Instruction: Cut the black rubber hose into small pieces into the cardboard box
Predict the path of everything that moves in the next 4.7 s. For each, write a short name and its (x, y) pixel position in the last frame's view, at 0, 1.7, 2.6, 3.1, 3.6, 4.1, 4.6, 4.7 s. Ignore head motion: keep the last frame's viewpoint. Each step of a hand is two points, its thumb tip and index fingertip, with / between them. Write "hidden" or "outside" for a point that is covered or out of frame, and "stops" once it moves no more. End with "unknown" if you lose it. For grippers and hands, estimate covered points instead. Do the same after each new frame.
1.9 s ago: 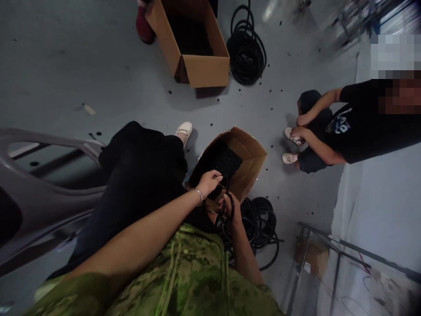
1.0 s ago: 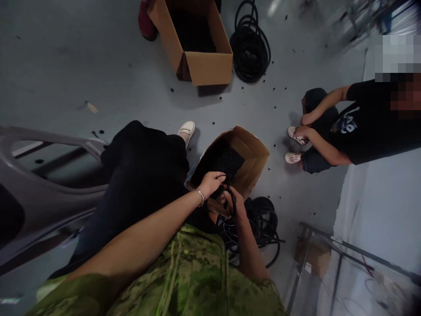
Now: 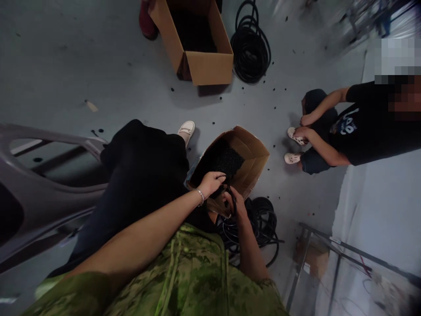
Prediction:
left hand: (225, 178)/(228, 176) (226, 180)/(227, 179) (224, 181)/(224, 182) (226, 182)/(225, 182) (223, 181)/(222, 183) (226, 177)/(226, 177) (228, 176)/(229, 176) (228, 176)/(229, 176)

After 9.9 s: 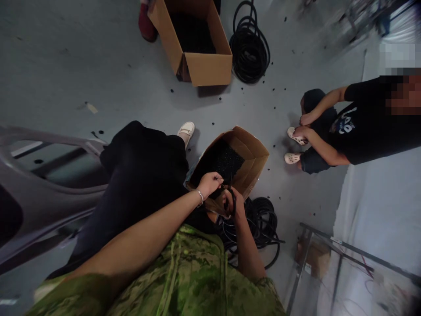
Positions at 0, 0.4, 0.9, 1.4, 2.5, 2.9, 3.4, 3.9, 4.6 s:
left hand: (224, 180)/(223, 181) (222, 181)/(222, 182) (224, 176)/(227, 177) (226, 177)/(229, 175) (225, 179)/(228, 180) (226, 184)/(227, 185) (223, 181)/(224, 184) (225, 178)/(229, 178) (228, 179)/(225, 183)

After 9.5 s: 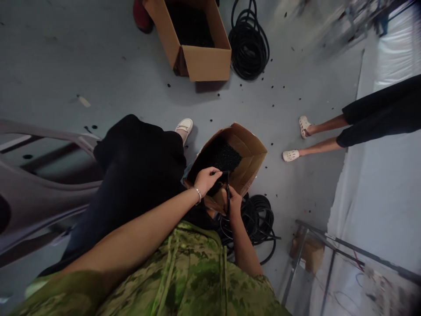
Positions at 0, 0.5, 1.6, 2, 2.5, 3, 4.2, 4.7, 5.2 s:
left hand: (222, 173)/(221, 174) (222, 174)/(223, 176) (219, 171)/(221, 176) (222, 172)/(227, 173) (223, 173)/(228, 171) (223, 174)/(228, 173) (223, 176)/(228, 178) (224, 176)/(227, 179) (221, 177)/(223, 178)
right hand: (223, 190)/(223, 186) (223, 188)/(222, 186) (230, 185)/(224, 182) (224, 187)/(224, 178) (225, 186)/(225, 177) (225, 187)/(225, 176) (224, 189)/(222, 181) (223, 189)/(222, 185) (220, 193)/(218, 192)

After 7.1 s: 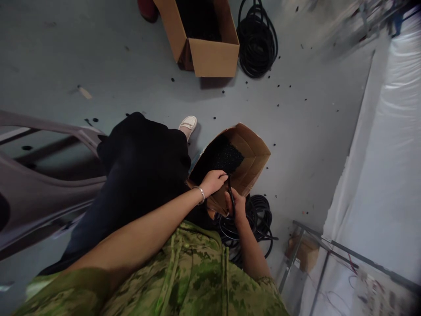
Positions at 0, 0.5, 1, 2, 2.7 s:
black scissors: (230, 191) (231, 191) (225, 195) (221, 211) (225, 224)
black rubber hose: (224, 183) (224, 185) (221, 186) (225, 183) (230, 210)
left hand: (227, 176)/(229, 181) (227, 179)/(227, 184) (225, 178)/(225, 183) (237, 168)/(238, 157) (237, 205)/(245, 186)
right hand: (226, 193)/(225, 187) (225, 192)/(224, 183) (221, 193)/(220, 190) (213, 207)/(214, 197) (221, 219)/(220, 212)

